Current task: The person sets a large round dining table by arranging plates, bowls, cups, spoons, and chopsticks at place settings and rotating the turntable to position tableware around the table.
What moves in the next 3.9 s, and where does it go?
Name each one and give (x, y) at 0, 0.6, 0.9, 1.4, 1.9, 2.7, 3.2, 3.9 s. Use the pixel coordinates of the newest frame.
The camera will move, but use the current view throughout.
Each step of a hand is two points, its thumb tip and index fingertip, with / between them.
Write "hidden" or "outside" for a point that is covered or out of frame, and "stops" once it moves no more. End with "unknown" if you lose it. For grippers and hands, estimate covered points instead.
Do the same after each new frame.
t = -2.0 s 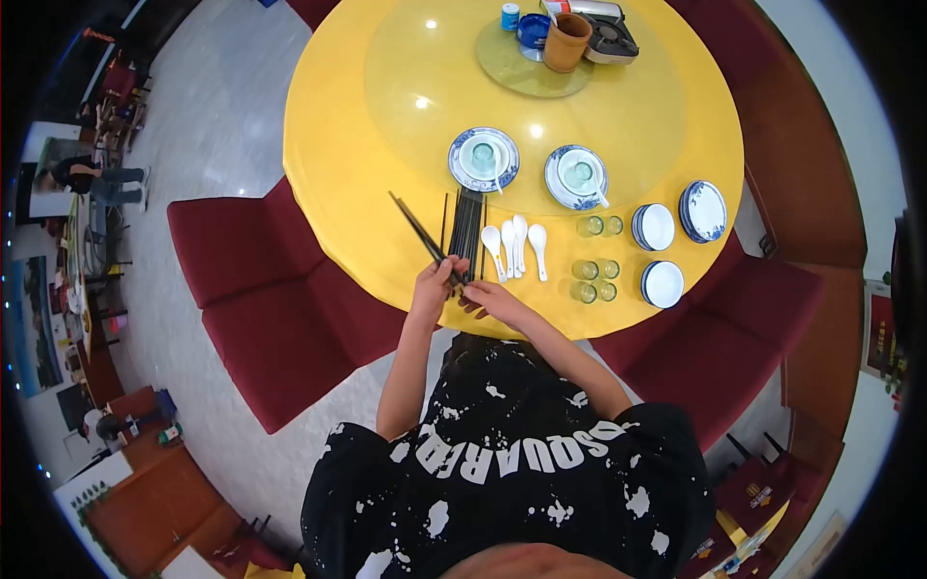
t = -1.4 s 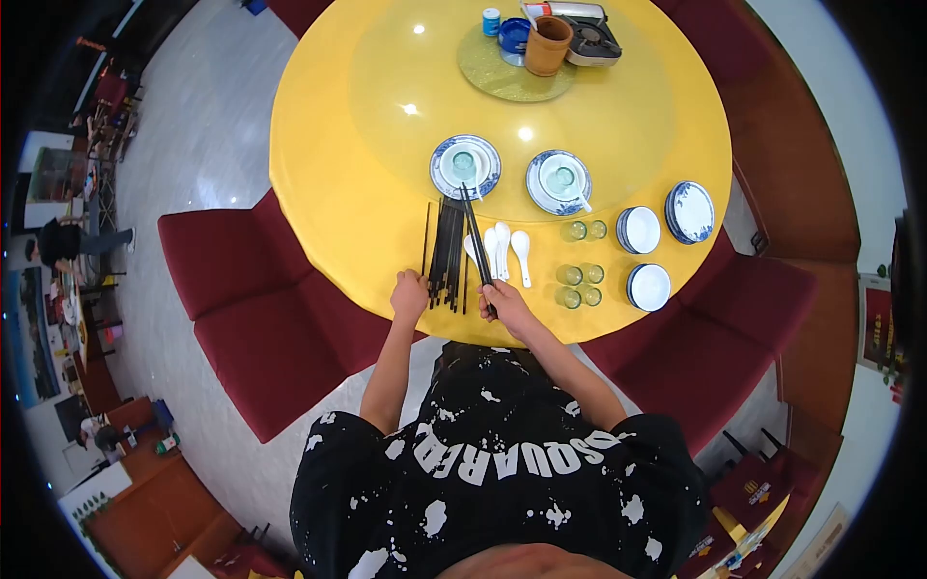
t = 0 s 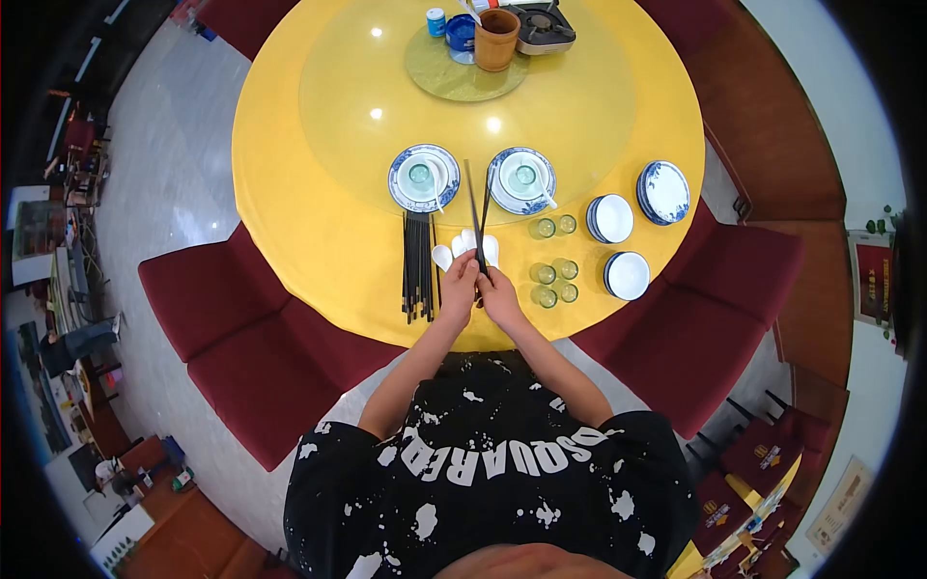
pair of black chopsticks: (484, 224) (580, 167) (550, 159) (534, 155) (538, 155) (541, 163) stops
pair of black chopsticks: (474, 217) (459, 204) (471, 213) (455, 209) (446, 186) (448, 176) stops
left hand: (472, 260)/(475, 251) (462, 253)/(466, 249) (472, 255)/(474, 251) (464, 244)/(464, 240) (455, 224)/(441, 218) (431, 212)/(425, 207) (379, 220)/(370, 190) (430, 242)/(423, 212)
right hand: (477, 274)/(473, 279) (559, 222)/(553, 227) (573, 193)/(576, 198) (554, 199)/(559, 197) (555, 193)/(561, 185) (543, 279)/(543, 272) (546, 303)/(546, 296) (547, 316)/(547, 309)

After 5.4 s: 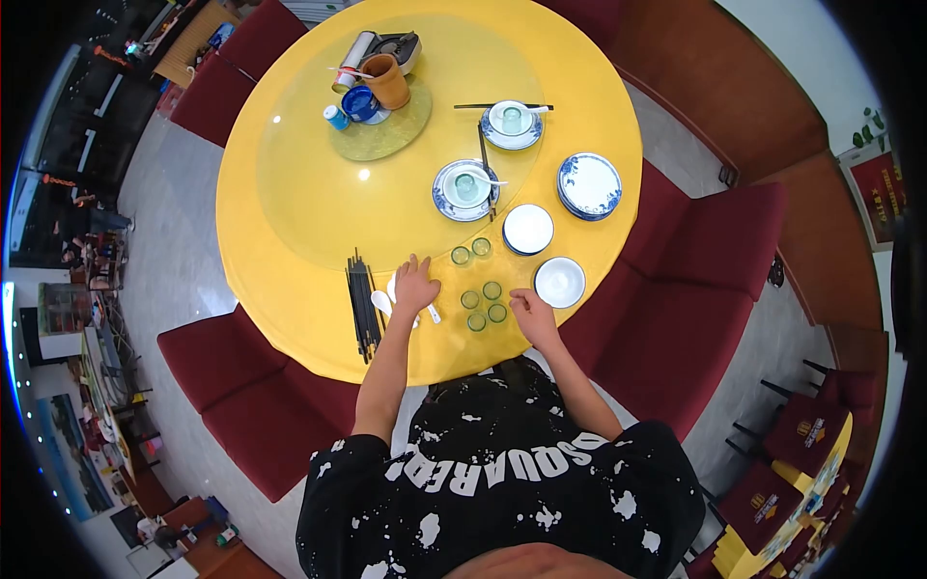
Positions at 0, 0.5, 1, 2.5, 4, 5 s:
pair of black chopsticks: (487, 169) (487, 169) (487, 169) (513, 104) (496, 100) (496, 100)
blue-and-white plate: (591, 184) (591, 184) (591, 184) (591, 184) (634, 270) (464, 236)
blue-and-white plate: hidden hidden hidden hidden (587, 182) (427, 204)
left hand: (432, 283)/(421, 255) (413, 277)/(397, 251) (428, 277)/(412, 249) (430, 277)/(412, 247) (561, 179)/(557, 180) (401, 218)/(404, 224)
right hand: (515, 300)/(515, 293) (528, 299)/(527, 293) (533, 294)/(533, 289) (549, 138)/(554, 127) (649, 296)/(643, 289) (537, 252)/(534, 250)

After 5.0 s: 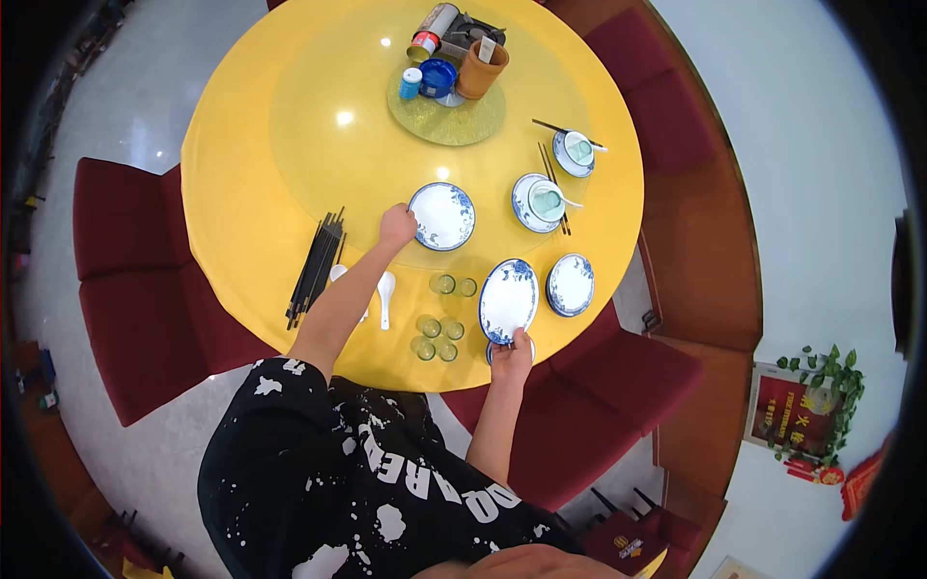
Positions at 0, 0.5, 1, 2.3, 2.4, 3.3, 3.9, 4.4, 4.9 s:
blue-and-white plate: (508, 301) (465, 272) (370, 200) (438, 227) stops
blue-and-white plate: (440, 216) (451, 223) (451, 223) (493, 222) (492, 222) (495, 197) stops
small green glass cup: (452, 329) (452, 329) (452, 329) (452, 329) (452, 329) (452, 329) (452, 329) (452, 329) (472, 322)
left hand: (410, 213)/(407, 219) (399, 200)/(393, 194) (318, 214)/(307, 182) (351, 252)/(343, 216) (351, 254)/(343, 219) (356, 264)/(352, 227) (361, 267)/(362, 233) (382, 278)/(382, 252) (443, 339)/(441, 312)
right hand: (522, 328)/(517, 323) (469, 305)/(473, 298) (375, 224)/(383, 223) (473, 236)/(499, 240) (487, 239)/(512, 253) (506, 255)/(522, 255) (513, 361)/(526, 356) (479, 355)/(512, 341) (472, 330)/(483, 311)

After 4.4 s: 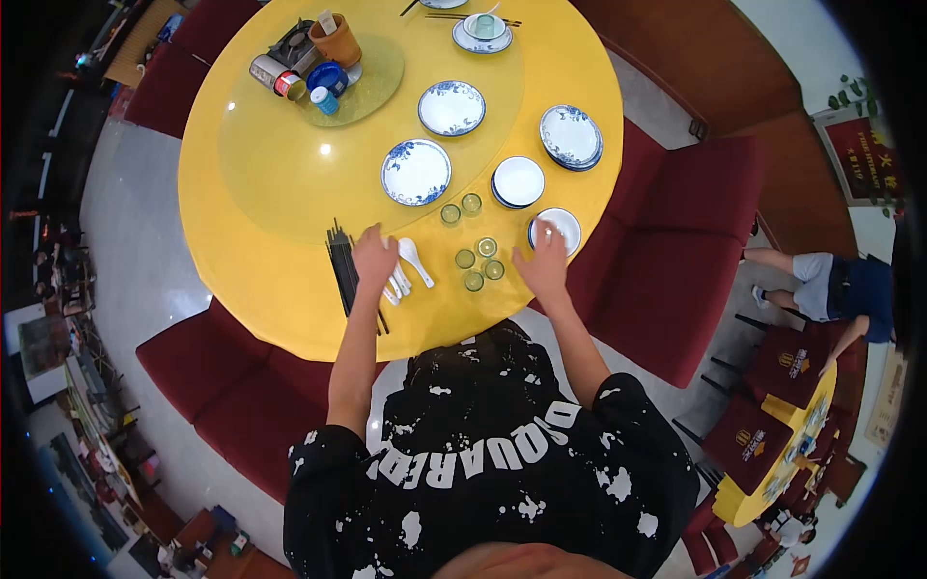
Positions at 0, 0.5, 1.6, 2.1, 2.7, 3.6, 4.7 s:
small white bowl: (519, 181) (519, 181) (519, 181) (526, 178) (523, 176) (420, 160) (415, 165)
small white bowl: (556, 232) (556, 232) (556, 232) (557, 229) (557, 228) (452, 96) (445, 99)
small green glass cup: (465, 259) (465, 253) (526, 179) (530, 175) (527, 174) (420, 158) (414, 164)
small green glass cup: (487, 248) (492, 227) (562, 229) (563, 229) (562, 225) (454, 90) (446, 96)
left hand: (395, 245)/(381, 225) (476, 259)/(459, 237) (530, 188)/(532, 167) (534, 199)/(537, 145) (534, 196)/(537, 139) (439, 171)/(402, 131) (424, 171)/(403, 154)
right hand: (517, 253)/(537, 220) (492, 234)/(492, 211) (555, 233)/(568, 215) (555, 246)/(585, 214) (548, 243)/(574, 202) (444, 113)/(461, 69) (446, 106)/(447, 84)

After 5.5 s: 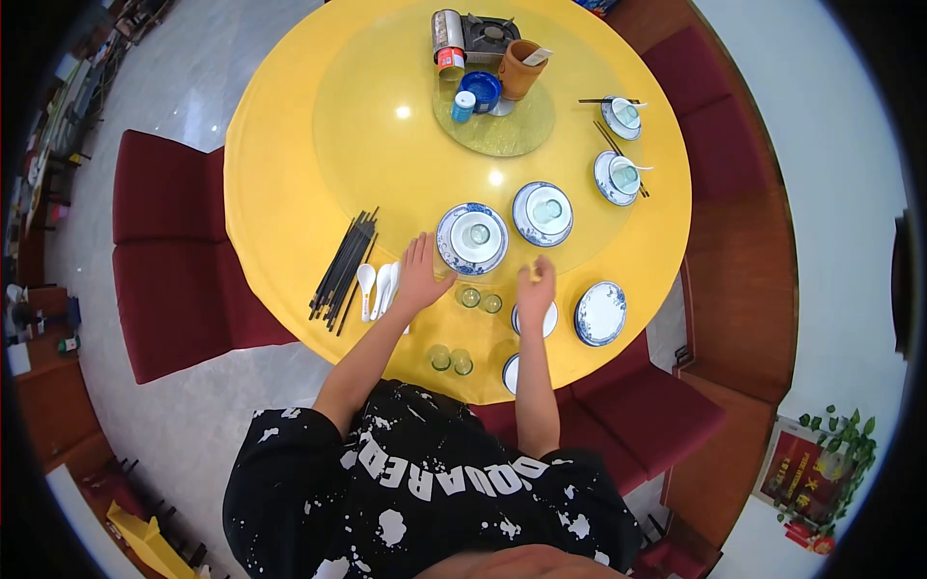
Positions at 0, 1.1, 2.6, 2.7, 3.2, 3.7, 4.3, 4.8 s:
blue-and-white plate: (472, 239) (450, 225) stops
blue-and-white plate: (542, 214) (531, 218) (520, 234) stops
small white bowl: (475, 237) (455, 223) (445, 221) stops
small white bowl: (547, 211) (538, 215) (525, 232) stops
small green glass cup: (478, 234) (457, 220) (447, 218) stops
small green glass cup: (549, 210) (540, 212) (527, 230) stops
left hand: (453, 271)/(430, 233) (425, 241)/(418, 237) (319, 292)/(311, 291) (318, 291)/(311, 289) (318, 302)/(312, 300) (314, 297)/(313, 298) (319, 301)/(319, 298) (320, 298)/(313, 303)
right hand: (524, 265)/(541, 254) (529, 240)/(525, 243) (358, 315)/(368, 306) (349, 313)/(360, 305) (331, 321)/(342, 317) (335, 316)/(348, 318) (333, 314)/(340, 317) (321, 310)/(329, 311)

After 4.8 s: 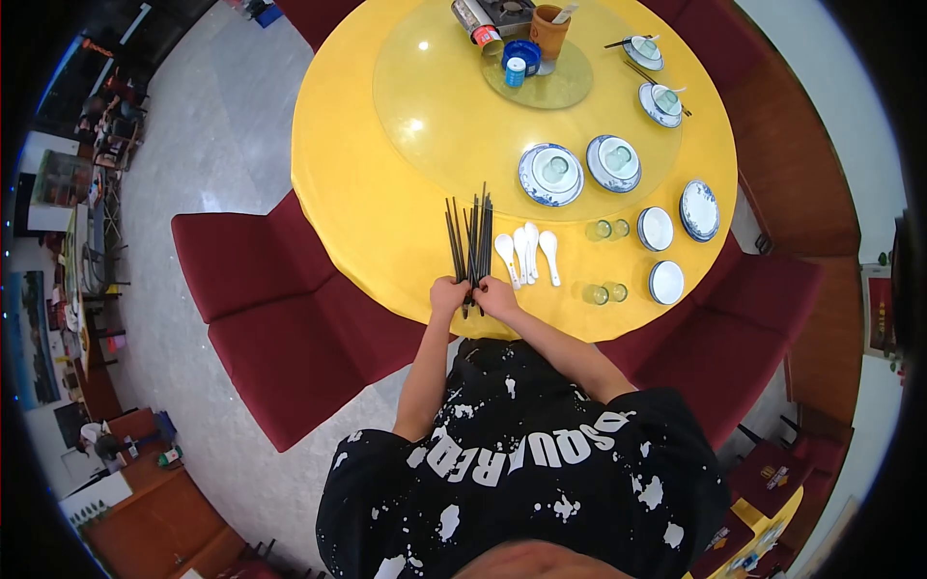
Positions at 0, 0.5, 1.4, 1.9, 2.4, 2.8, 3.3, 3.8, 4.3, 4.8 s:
pair of black chopsticks: (472, 249) (482, 236) (634, 160) (628, 154) (626, 146) (627, 146) (630, 147) (636, 152) stops
pair of black chopsticks: (455, 245) (469, 236) (526, 240) (537, 259) (537, 252) (535, 250) (535, 244) (539, 247) (596, 181) (576, 192)
left hand: (466, 282)/(459, 291) (491, 281)/(495, 286) (538, 259)/(538, 259) (546, 276)/(544, 275) (548, 277)/(546, 276) (548, 276)/(546, 275) (550, 277)/(548, 276) (555, 276)/(556, 275) (602, 216)/(602, 217) (570, 247)/(570, 246)
right hand: (474, 290)/(481, 290) (494, 292)/(495, 291) (660, 189)/(659, 192) (649, 170)/(646, 170) (651, 170)/(646, 169) (651, 174)/(647, 169) (648, 181)/(648, 173) (662, 188)/(663, 180) (601, 232)/(594, 238) (574, 234)/(567, 239)

